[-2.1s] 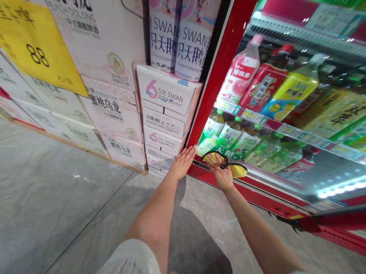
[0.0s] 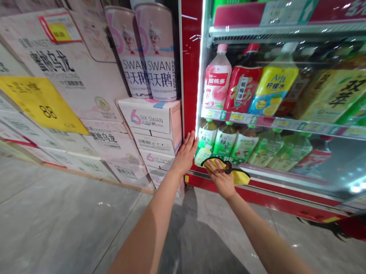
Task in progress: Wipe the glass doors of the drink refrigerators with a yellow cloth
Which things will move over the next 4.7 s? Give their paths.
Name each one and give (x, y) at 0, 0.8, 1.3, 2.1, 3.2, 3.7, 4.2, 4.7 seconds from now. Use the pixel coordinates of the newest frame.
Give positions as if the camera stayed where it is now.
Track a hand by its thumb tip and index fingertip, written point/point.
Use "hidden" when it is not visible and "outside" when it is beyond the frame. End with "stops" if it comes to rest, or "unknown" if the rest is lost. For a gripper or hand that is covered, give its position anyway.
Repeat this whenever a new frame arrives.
yellow cloth with black trim: (226, 170) (221, 177) (231, 179) (269, 188) (332, 194) (336, 193) outside outside
left hand: (187, 153)/(199, 136) (187, 161)/(200, 146) (187, 169)/(198, 155) (203, 179)/(216, 172) (247, 184)/(266, 185) (251, 182)/(270, 182) (287, 186)/(316, 185) (336, 186)/(362, 177)
right hand: (210, 174)/(202, 167) (207, 180)/(198, 174) (217, 182)/(208, 175) (252, 191)/(240, 182) (314, 199)/(298, 193) (318, 198)/(303, 193) (347, 199)/(328, 191) outside

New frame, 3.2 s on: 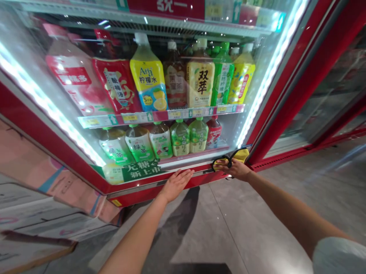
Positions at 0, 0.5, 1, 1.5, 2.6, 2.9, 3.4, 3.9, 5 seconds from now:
yellow cloth with black trim: (232, 161) (234, 159) (247, 152) (280, 137) (294, 118) (307, 97) (294, 119) (279, 147) (270, 158)
left hand: (180, 183)/(194, 176) (183, 179)/(196, 171) (207, 169)/(221, 160) (232, 155)/(240, 143) (269, 142)/(276, 128) (270, 146)/(275, 135) (263, 152)/(269, 142) (261, 153)/(270, 141) (256, 159)/(265, 148)
right hand: (225, 169)/(216, 170) (227, 168)/(219, 168) (239, 160)/(231, 159) (272, 146)/(263, 144) (287, 125)/(278, 120) (293, 111)/(286, 104) (283, 126)/(277, 120) (274, 152)/(267, 147) (264, 166)/(255, 163)

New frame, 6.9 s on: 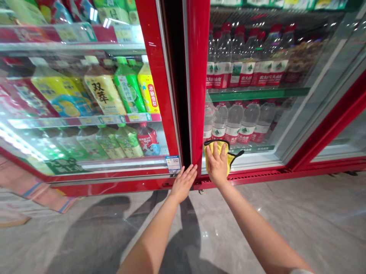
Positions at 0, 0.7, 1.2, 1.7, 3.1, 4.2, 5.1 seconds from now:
yellow cloth with black trim: (219, 156) (216, 154) (213, 159) (226, 161) (249, 164) (270, 162) (283, 144)
left hand: (187, 181)/(198, 171) (189, 187)/(197, 178) (189, 188)/(197, 178) (185, 180)/(199, 168) (203, 175)/(217, 165) (218, 173)/(233, 165) (219, 171)/(235, 162)
right hand: (210, 161)/(205, 148) (206, 158)/(192, 157) (202, 163)/(190, 162) (219, 167)/(206, 164) (241, 168)/(239, 157) (271, 158)/(281, 154) (279, 143)/(291, 136)

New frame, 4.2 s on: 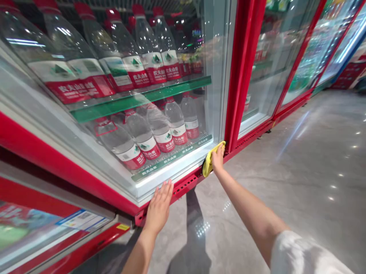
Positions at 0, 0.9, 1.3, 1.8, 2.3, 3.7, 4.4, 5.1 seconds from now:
yellow cloth with black trim: (213, 158) (214, 139) (204, 152) (197, 160) (190, 165) (134, 196) (115, 182) (158, 194)
left hand: (161, 201)/(173, 185) (161, 198)/(172, 182) (158, 197)/(169, 182) (150, 200)/(160, 181) (133, 214)/(145, 191) (120, 243)/(131, 220) (118, 245)/(130, 220) (113, 235)/(116, 211)
right hand: (212, 154)/(219, 146) (210, 139)/(218, 129) (201, 154)/(203, 142) (193, 164)/(188, 151) (181, 173)/(172, 164) (122, 212)/(100, 215) (107, 198)/(78, 197) (151, 201)/(134, 200)

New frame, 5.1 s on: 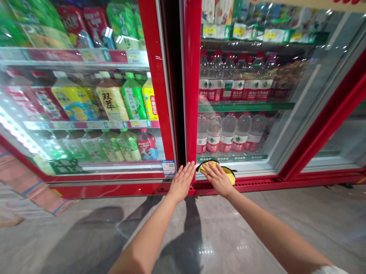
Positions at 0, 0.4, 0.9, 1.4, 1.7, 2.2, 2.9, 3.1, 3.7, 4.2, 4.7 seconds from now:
yellow cloth with black trim: (217, 171) (222, 168) (233, 162) (250, 160) (251, 159) (270, 156) (278, 153) (272, 163) (283, 147) (277, 147) (268, 150)
left hand: (185, 179)/(196, 165) (192, 178)/(202, 163) (200, 175)/(210, 161) (209, 173)/(221, 161) (219, 171)/(233, 159) (233, 165)/(246, 156) (243, 161)/(255, 153) (244, 160)/(256, 153) (246, 160)/(260, 151) (243, 156)/(257, 145) (235, 157)/(250, 146)
right hand: (209, 174)/(200, 166) (217, 172)/(210, 163) (229, 167)/(225, 157) (244, 165)/(243, 153) (247, 164)/(245, 151) (262, 162)/(263, 149) (268, 157)/(280, 144) (275, 158)/(284, 150) (279, 147)/(294, 134) (268, 151)/(277, 137) (262, 151)/(264, 139)

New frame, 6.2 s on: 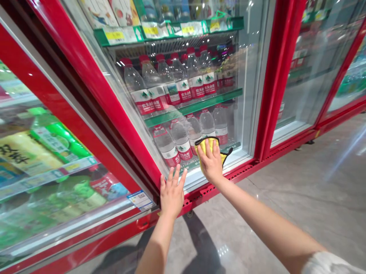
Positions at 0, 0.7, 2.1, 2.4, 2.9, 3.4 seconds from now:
yellow cloth with black trim: (210, 151) (198, 161) (173, 175) (167, 168) (160, 162) (159, 163)
left hand: (179, 187)/(186, 171) (170, 196)/(176, 179) (156, 207)/(163, 192) (158, 207)/(164, 194) (158, 201)/(162, 185) (157, 194)/(161, 179)
right hand: (204, 159)/(198, 149) (193, 166)/(185, 155) (168, 180)/(153, 174) (163, 177)/(147, 173) (157, 172)/(137, 168) (154, 168)/(132, 169)

